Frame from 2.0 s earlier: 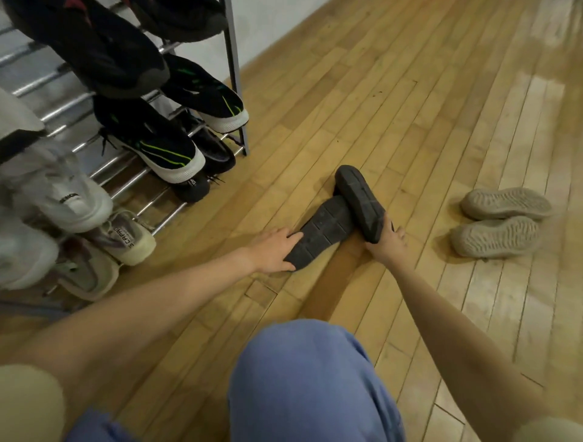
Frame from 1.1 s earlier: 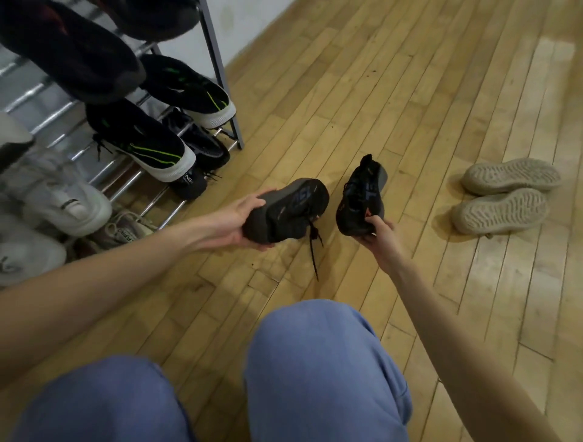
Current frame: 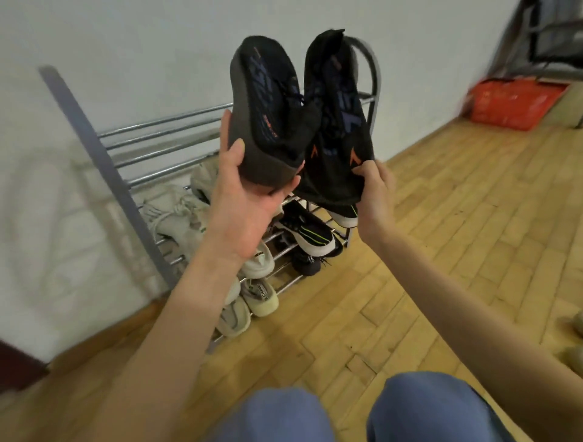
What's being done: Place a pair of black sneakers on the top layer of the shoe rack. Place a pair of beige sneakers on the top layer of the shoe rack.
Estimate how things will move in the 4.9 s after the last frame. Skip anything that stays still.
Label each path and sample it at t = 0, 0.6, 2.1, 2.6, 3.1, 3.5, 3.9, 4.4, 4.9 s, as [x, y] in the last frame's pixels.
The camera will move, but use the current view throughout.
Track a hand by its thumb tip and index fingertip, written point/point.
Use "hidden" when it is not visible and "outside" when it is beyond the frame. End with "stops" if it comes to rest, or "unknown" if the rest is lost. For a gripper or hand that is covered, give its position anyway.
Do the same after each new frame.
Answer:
black sneaker with orange marks: [269, 114] [152, 126] hidden hidden hidden hidden hidden hidden hidden
black sneaker with orange marks: [333, 118] [225, 115] hidden hidden hidden hidden hidden hidden hidden
beige sneaker: outside outside outside outside outside [514, 303] [485, 294] [451, 274] [400, 198]
beige sneaker: outside outside outside outside outside outside outside [563, 296] [453, 210]
left hand: [250, 144]/[244, 114] [143, 136]/[119, 122] [410, 291]/[412, 290] [468, 315]/[468, 316] [486, 320]/[484, 324] [484, 308]/[479, 330] [464, 306]/[455, 313] [434, 291]/[423, 296] [376, 237]/[379, 239]
right hand: [353, 170]/[350, 171] [257, 128]/[249, 135] [491, 349]/[503, 339] [582, 334]/outside outside/[577, 332] [517, 330]/[502, 309] [555, 322]/outside [525, 292]/[552, 285] [497, 221]/[493, 215]

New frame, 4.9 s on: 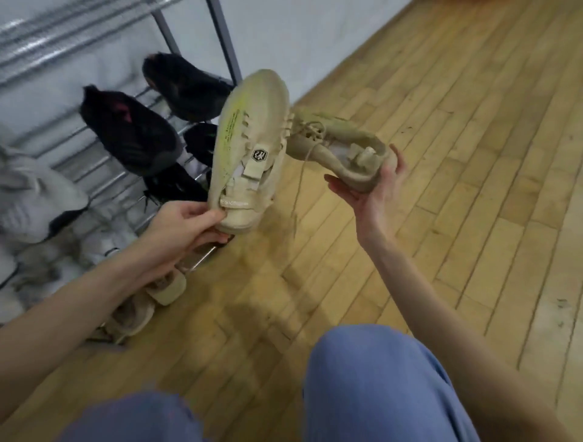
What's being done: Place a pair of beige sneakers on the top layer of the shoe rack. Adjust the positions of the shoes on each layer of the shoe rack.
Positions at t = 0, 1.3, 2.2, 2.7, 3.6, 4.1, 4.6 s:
beige sneaker: [250, 150] outside outside outside outside outside outside
beige sneaker: [339, 150] outside outside outside stops
left hand: [225, 213]/[231, 214] outside outside outside/[103, 13] outside outside outside
right hand: [387, 159]/[391, 149] outside outside outside outside outside outside

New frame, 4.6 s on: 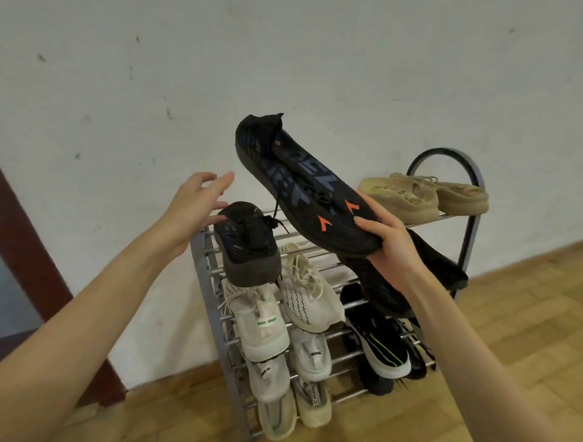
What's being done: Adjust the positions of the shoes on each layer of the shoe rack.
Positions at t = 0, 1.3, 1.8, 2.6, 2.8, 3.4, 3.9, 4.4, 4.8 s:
black sneaker with orange marks: [248, 242] [252, 248] [249, 243] [234, 228] [234, 229] [237, 235] stops
black sneaker with orange marks: [305, 187] [311, 195] [295, 228] [280, 219] [280, 220] [285, 223] stops
white sneaker with green heel stripe: [310, 292] [310, 292] [310, 292] [310, 292] [310, 292] [310, 292] [353, 296] [381, 314] [343, 329]
left hand: [235, 173]/[225, 177] [261, 239]/[258, 221] [266, 281]/[261, 217] [242, 262]/[247, 229] [245, 263]/[249, 227] [268, 344]/[266, 309] [287, 322]/[286, 302] [327, 296]/[325, 314] [320, 370]/[329, 349]
right hand: [353, 223]/[345, 193] [325, 191]/[322, 194] [283, 239]/[287, 232] [273, 244]/[284, 208] [270, 242]/[285, 205] [331, 315]/[347, 329] [409, 304]/[401, 307] [446, 290]/[434, 289] [388, 282]/[379, 286]

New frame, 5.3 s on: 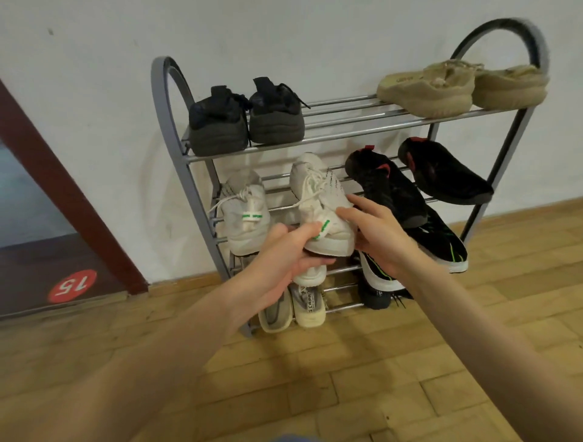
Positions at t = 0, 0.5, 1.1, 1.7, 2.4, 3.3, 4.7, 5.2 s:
white sneaker with green heel stripe: [321, 204] [289, 186] [285, 192] [279, 193] stops
white sneaker with green heel stripe: [244, 212] [248, 211] [246, 207] [238, 200] [242, 206] stops
black sneaker with red tabs: [445, 171] [445, 171] [445, 171] [445, 171] [445, 171] [446, 173] [474, 209] [484, 219]
left hand: [324, 226]/[315, 227] [263, 237]/[251, 196] [269, 245]/[257, 218] [259, 236]/[248, 209] [341, 222]/[343, 188] [416, 229]/[415, 204] [478, 232]/[482, 248] [415, 210]/[396, 230]
right hand: [337, 209]/[340, 193] [314, 186]/[302, 192] [290, 233]/[295, 220] [283, 231]/[288, 211] [423, 183]/[425, 168] [474, 196]/[481, 191] [479, 197]/[458, 200] [502, 230]/[489, 226]

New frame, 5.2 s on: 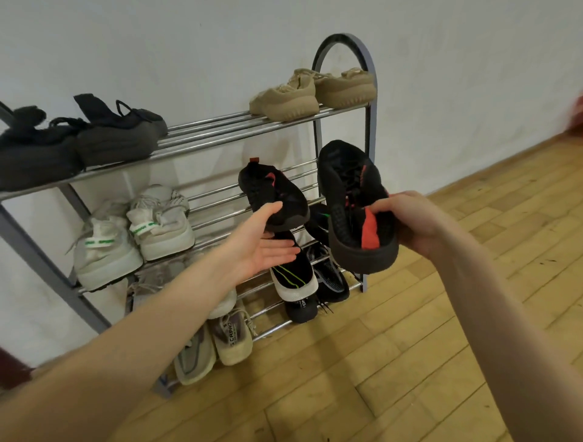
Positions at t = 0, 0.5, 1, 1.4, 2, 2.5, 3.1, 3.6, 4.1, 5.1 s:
black sneaker with red tabs: [357, 206] [354, 203] [356, 195] [354, 197] [381, 205] [378, 199] [322, 187] [316, 175] [320, 168] [332, 168]
black sneaker with red tabs: [273, 194] [244, 186] [257, 187] [255, 194] [251, 194] [271, 189] [260, 198] [259, 197] [259, 198] [294, 180]
left hand: [288, 209]/[284, 234] [194, 198]/[193, 197] [192, 188]/[183, 193] [230, 203]/[228, 207] [284, 185]/[292, 194] [263, 185]/[269, 189] [278, 195]/[256, 202] [281, 229]/[273, 204] [284, 222]/[274, 204] [318, 202]/[304, 181]
right hand: [367, 212]/[359, 211] [364, 199]/[357, 199] [366, 192]/[357, 191] [363, 195]/[355, 194] [387, 186]/[377, 193] [389, 188]/[383, 194] [334, 167]/[330, 176] [311, 196]/[323, 177] [321, 187]/[336, 170] [339, 190]/[355, 161]

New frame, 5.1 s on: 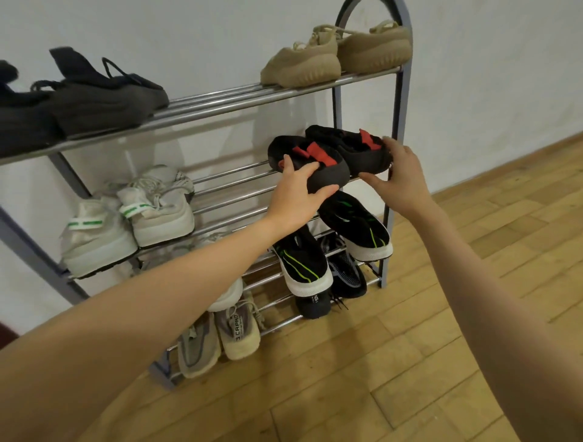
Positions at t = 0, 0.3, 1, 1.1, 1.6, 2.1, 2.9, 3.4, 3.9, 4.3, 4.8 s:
black sneaker with neon green lines: [302, 262] [302, 262] [298, 248] [298, 249] [301, 231] [308, 227] stops
black sneaker with neon green lines: [356, 225] [348, 221] [353, 216] [351, 214] [344, 213] stops
black and grey knit sneaker: [344, 271] [344, 271] [344, 271] [344, 271] [344, 271] [344, 271] [339, 274] [372, 282] [382, 319] [337, 328] [347, 300]
left hand: [337, 186]/[321, 162] [295, 225]/[286, 215] [315, 278]/[311, 281] [311, 276]/[309, 280] [311, 250]/[313, 253] [323, 241]/[319, 254] [308, 303]/[301, 291] [313, 296]/[313, 299] [323, 281]/[336, 303] [318, 341]/[329, 338] [329, 330]/[329, 338]
right hand: [360, 174]/[380, 140] [371, 228]/[382, 217] [376, 226]/[385, 229] [372, 223]/[380, 227] [362, 223]/[370, 226] [367, 226]/[375, 227] [352, 281]/[353, 285] [403, 312]/[396, 306] [434, 321]/[422, 319] [376, 291]/[368, 296] [355, 302]/[353, 295]

